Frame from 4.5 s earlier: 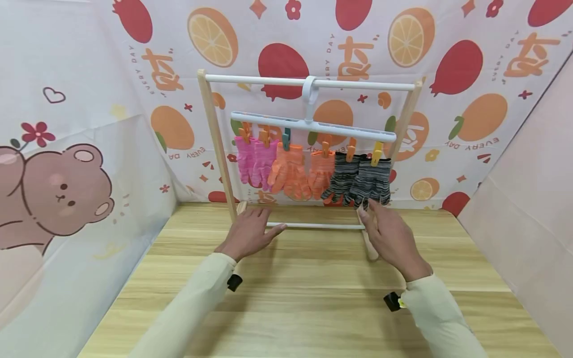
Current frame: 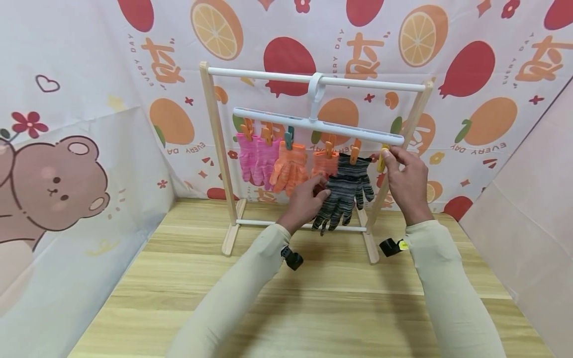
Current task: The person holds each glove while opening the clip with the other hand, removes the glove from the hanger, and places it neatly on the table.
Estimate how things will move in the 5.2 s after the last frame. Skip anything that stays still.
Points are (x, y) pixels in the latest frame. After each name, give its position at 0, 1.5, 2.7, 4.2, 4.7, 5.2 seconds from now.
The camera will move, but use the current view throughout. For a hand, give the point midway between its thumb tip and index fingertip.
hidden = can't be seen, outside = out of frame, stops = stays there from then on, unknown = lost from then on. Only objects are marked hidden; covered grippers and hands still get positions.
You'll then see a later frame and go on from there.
gray striped glove: (338, 202) (313, 208) (295, 210) (266, 216) (260, 221) (253, 222)
left hand: (316, 190) (291, 194) (272, 197) (243, 204) (236, 207) (229, 209)

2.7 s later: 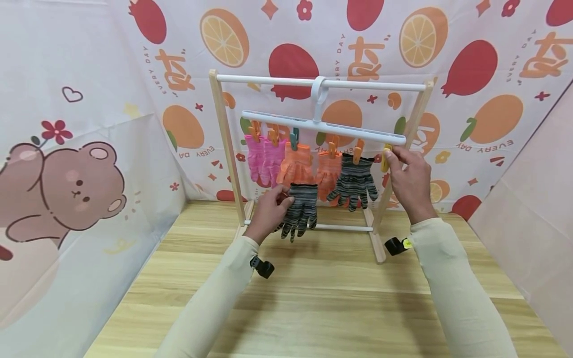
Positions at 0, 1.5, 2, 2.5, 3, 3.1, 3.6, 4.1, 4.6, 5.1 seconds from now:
gray striped glove: (301, 209) (273, 215) (267, 219) (261, 220) (253, 222) (251, 222) (248, 223) (238, 224) (228, 224) (218, 226)
left hand: (279, 196) (250, 204) (244, 207) (237, 209) (228, 211) (227, 211) (222, 212) (212, 211) (202, 211) (192, 212)

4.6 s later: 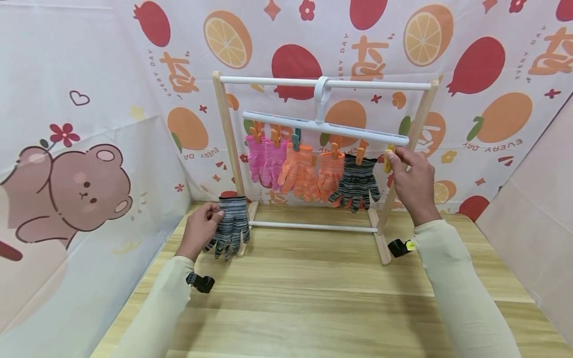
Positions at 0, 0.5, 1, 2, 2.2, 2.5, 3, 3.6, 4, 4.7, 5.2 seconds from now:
gray striped glove: (231, 225) (222, 226) (219, 227) (223, 227) (223, 227) (222, 230) stops
yellow clip: (389, 159) (387, 159) (387, 158) (381, 156) (380, 155) (380, 156) (378, 154) (378, 154) (378, 153) (378, 149) (385, 152)
left hand: (206, 211) (196, 212) (193, 213) (200, 213) (200, 214) (199, 217) (200, 221) (199, 222) (200, 215) (261, 205) (316, 190)
right hand: (375, 150) (374, 150) (373, 151) (370, 153) (370, 153) (370, 153) (369, 153) (369, 152) (367, 153) (368, 156) (369, 163)

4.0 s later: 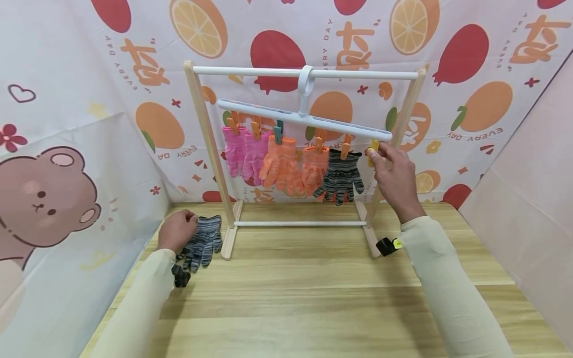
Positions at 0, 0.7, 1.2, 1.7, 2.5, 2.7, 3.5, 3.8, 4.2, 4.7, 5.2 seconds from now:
gray striped glove: (341, 176) (341, 176) (341, 176) (341, 176) (353, 182) (354, 183) (349, 183) (348, 188) (345, 190) (333, 195) (307, 197)
yellow clip: (372, 153) (373, 148) (380, 150) (396, 150) stops
orange clip: (346, 147) (346, 147) (346, 147) (346, 147) (346, 147) (358, 145) (355, 148) (354, 150) stops
left hand: (180, 218) (245, 206) (303, 188) (325, 173) (330, 168) (330, 167) (327, 168) (327, 168) (324, 170) (311, 175) (289, 176)
right hand: (355, 148) (355, 150) (356, 157) (361, 166) (347, 150) (343, 143) stops

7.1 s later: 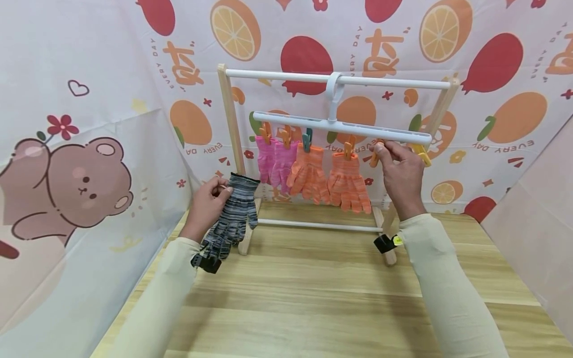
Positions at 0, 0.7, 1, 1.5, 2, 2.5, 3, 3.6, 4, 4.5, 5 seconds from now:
gray striped glove: (239, 204) (210, 213) (199, 218) (191, 223) (191, 225) (192, 226) (193, 230) (193, 232) (184, 229) stops
orange clip: (375, 156) (373, 158) (372, 157) (365, 154) (363, 149) (359, 142) (359, 147) (358, 148) (355, 142) (352, 138) (380, 140)
left hand: (215, 187) (187, 196) (177, 200) (170, 205) (172, 210) (172, 214) (171, 218) (175, 213) (215, 199) (288, 178) (320, 162)
right hand: (362, 142) (363, 143) (362, 143) (362, 143) (361, 144) (359, 143) (359, 144) (357, 145) (355, 147) (353, 152) (354, 159)

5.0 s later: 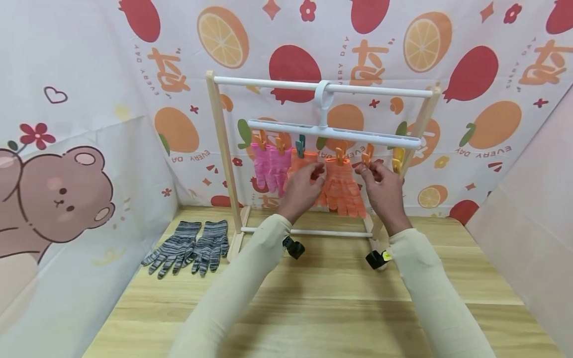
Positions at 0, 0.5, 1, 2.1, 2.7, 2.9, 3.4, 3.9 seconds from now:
orange glove: (344, 189) (350, 191) (343, 199) (340, 199) (330, 204) (325, 206) (318, 210) (311, 212)
left hand: (311, 171) (322, 176) (317, 178) (315, 178) (309, 184) (303, 187) (296, 189) (289, 190)
right hand: (345, 167) (350, 179) (328, 155) (325, 148) stops

